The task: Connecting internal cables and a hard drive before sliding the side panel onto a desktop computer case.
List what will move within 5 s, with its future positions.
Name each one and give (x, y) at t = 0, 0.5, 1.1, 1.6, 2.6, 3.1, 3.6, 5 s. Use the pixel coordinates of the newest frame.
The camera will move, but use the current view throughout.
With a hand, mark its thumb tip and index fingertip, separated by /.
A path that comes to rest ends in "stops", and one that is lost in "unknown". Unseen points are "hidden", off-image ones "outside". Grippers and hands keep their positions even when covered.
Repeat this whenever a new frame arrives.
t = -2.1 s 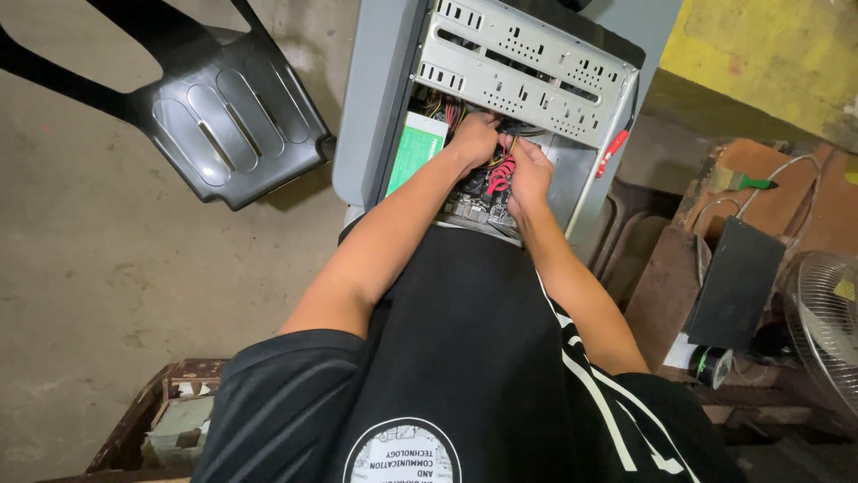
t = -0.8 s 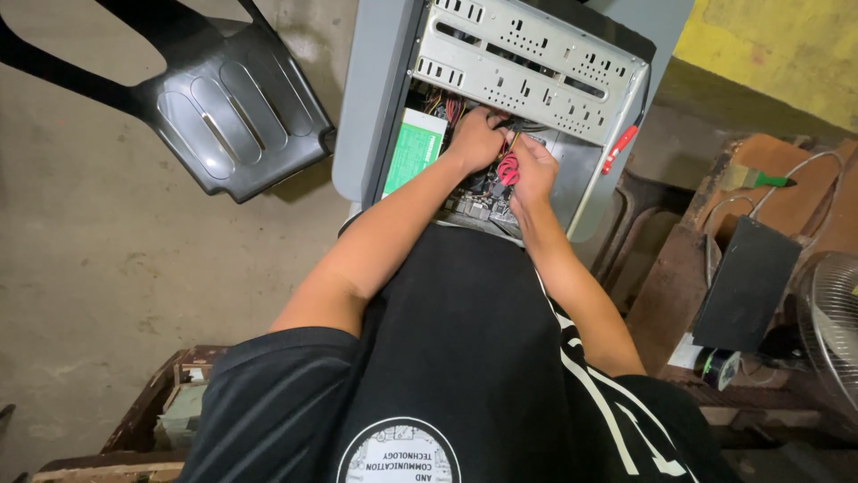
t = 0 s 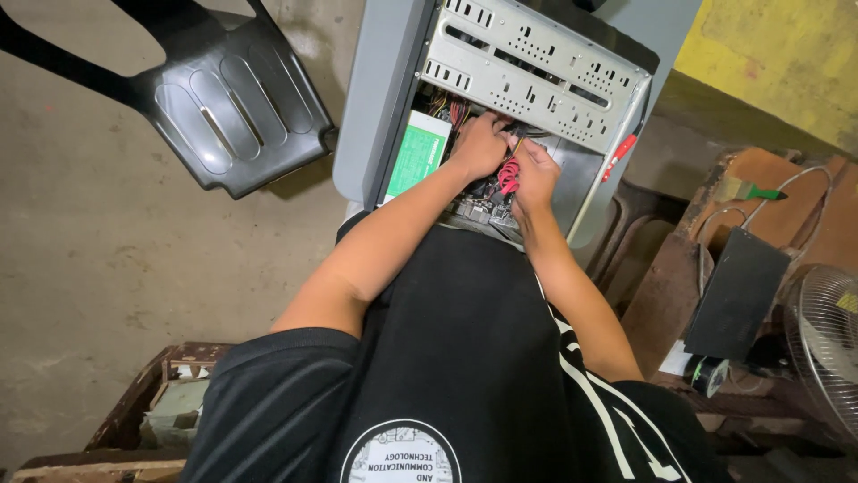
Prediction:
coiled red SATA cable: (508, 176) (511, 176) (505, 175) (511, 179) (521, 159) (515, 163) hidden (507, 157)
left hand: (506, 134)/(503, 121) (509, 135)/(503, 120) (507, 137)/(506, 132) (506, 140)/(507, 141) (501, 134)/(491, 141) (496, 135)/(495, 146) (502, 140)/(506, 141) (514, 140)/(508, 130)
right hand: (514, 135)/(517, 135) (514, 135)/(518, 135) (513, 136)/(518, 134) (516, 148)/(516, 139) (508, 151)/(514, 142) (500, 162)/(513, 137) (507, 155)/(507, 135) (519, 137)/(531, 130)

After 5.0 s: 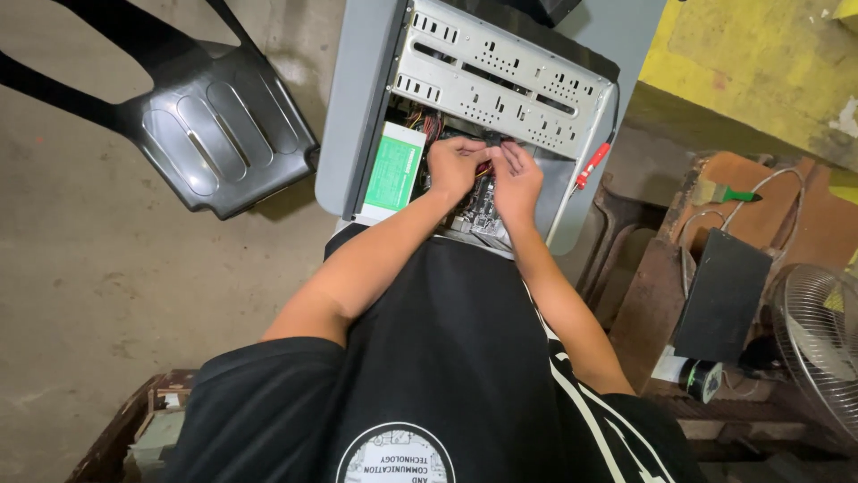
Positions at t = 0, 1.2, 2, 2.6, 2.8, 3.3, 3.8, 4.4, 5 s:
multicolored power supply cables: (485, 154) (483, 153) (473, 152) (428, 125) (427, 123) (424, 122) (475, 157) (452, 148) (452, 148)
left hand: (491, 152)/(484, 143) (486, 147)/(487, 139) (477, 137)/(485, 132) (494, 143)/(487, 148) (503, 144)/(487, 147) (506, 143)/(487, 149) (487, 141)/(476, 134) (428, 147)/(435, 143) (410, 139)/(420, 134)
right hand: (494, 148)/(506, 141) (493, 147)/(503, 139) (485, 145)/(494, 142) (484, 142)/(492, 154) (483, 140)/(494, 154) (487, 139)/(484, 150) (511, 181)/(510, 168) (508, 169)/(505, 160) (501, 169)/(495, 159)

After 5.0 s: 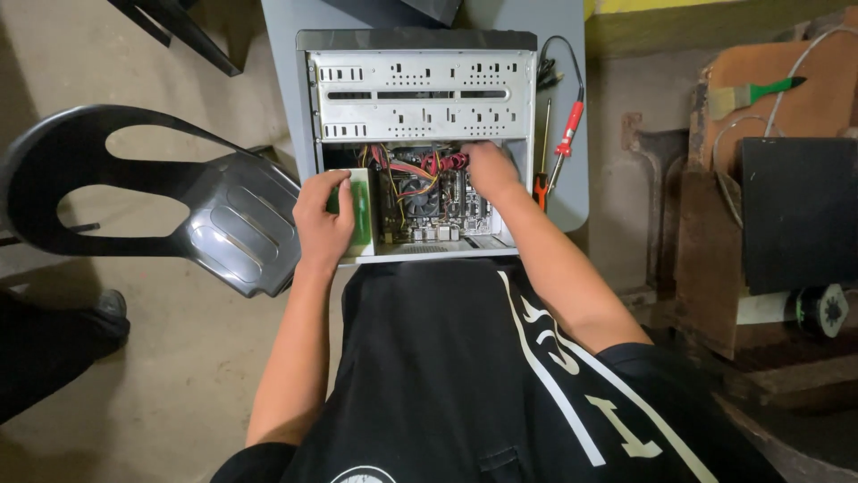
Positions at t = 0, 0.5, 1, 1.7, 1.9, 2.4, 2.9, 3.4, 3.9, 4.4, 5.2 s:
right hand: (472, 166)/(464, 159) (461, 156)/(459, 159) (453, 154)/(454, 163) (456, 159)/(457, 167) (454, 155)/(454, 158) (457, 157)/(444, 155) (459, 158)/(453, 152) (452, 155)/(453, 160) (455, 157)/(452, 156) (453, 154)/(447, 149) (454, 152)/(447, 150)

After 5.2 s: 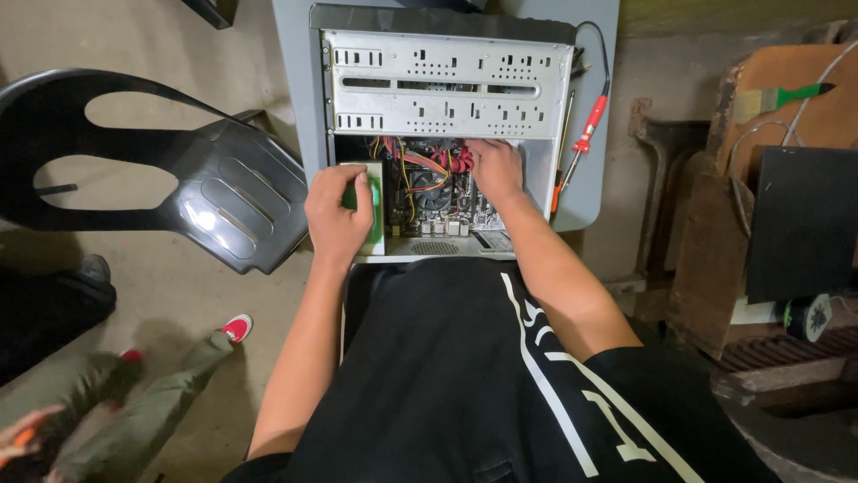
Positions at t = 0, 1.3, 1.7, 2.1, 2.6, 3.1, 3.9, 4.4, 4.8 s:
coiled red SATA cable: (460, 160) (461, 161) (461, 159) (459, 160) (456, 157) (457, 155) (459, 155) (472, 159) (485, 164)
multicolored power supply cables: (420, 162) (420, 162) (420, 162) (420, 162) (420, 162) (420, 162) (438, 153) (458, 160) (449, 163)
left hand: (359, 171)/(368, 169) (360, 172)/(369, 170) (359, 173)/(369, 170) (359, 172)/(368, 170) (362, 172)/(370, 172) (365, 172)/(371, 170) (450, 150)/(438, 142) (455, 148)/(452, 151) (453, 141)/(442, 135)
right hand: (473, 145)/(465, 142) (473, 151)/(467, 144) (470, 146)/(466, 141) (469, 147)/(465, 142) (473, 148)/(474, 143) (472, 144)/(472, 145) (476, 147)/(481, 144) (472, 140)/(469, 149) (573, 208)/(552, 194)

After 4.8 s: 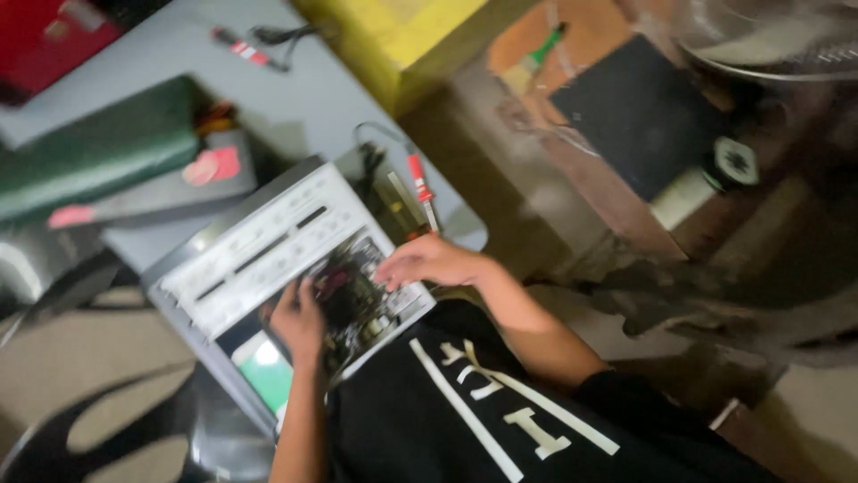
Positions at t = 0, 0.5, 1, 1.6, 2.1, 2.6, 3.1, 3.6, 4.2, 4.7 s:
black computer side panel: (641, 118) (641, 118) (631, 120) (552, 132) (318, 319) outside outside outside outside outside
small coin cell battery: (397, 209) (397, 209) (397, 209) (397, 209) hidden hidden hidden (395, 179) hidden hidden
left hand: (306, 280)/(300, 280) (303, 300)/(296, 293) (303, 333)/(303, 331) (377, 342)/(376, 332) (325, 443)/(340, 430) outside outside outside outside outside
right hand: (391, 270)/(380, 269) (678, 176)/(693, 189) (650, 196)/(651, 188) (555, 257)/(561, 235) (429, 444)/(409, 408) (416, 201)/(407, 200) (414, 189)/(413, 197) (401, 171)/(396, 167) (378, 284)/(372, 285) (375, 294)/(373, 290)

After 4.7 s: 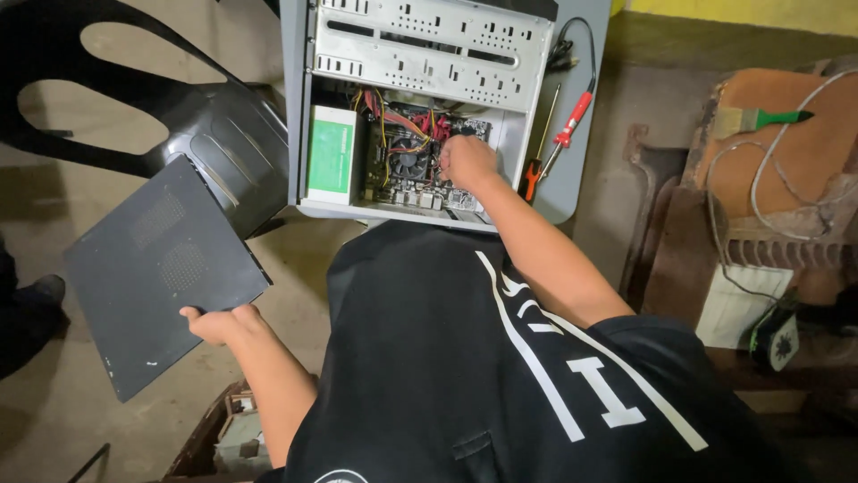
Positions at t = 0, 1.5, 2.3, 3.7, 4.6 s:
black computer side panel: (164, 275) (159, 257) (154, 258) (111, 268) outside
left hand: (180, 295)/(202, 305) (172, 275)/(192, 301) (174, 286)/(192, 306) (128, 285)/(159, 304) (36, 234)/(66, 219)

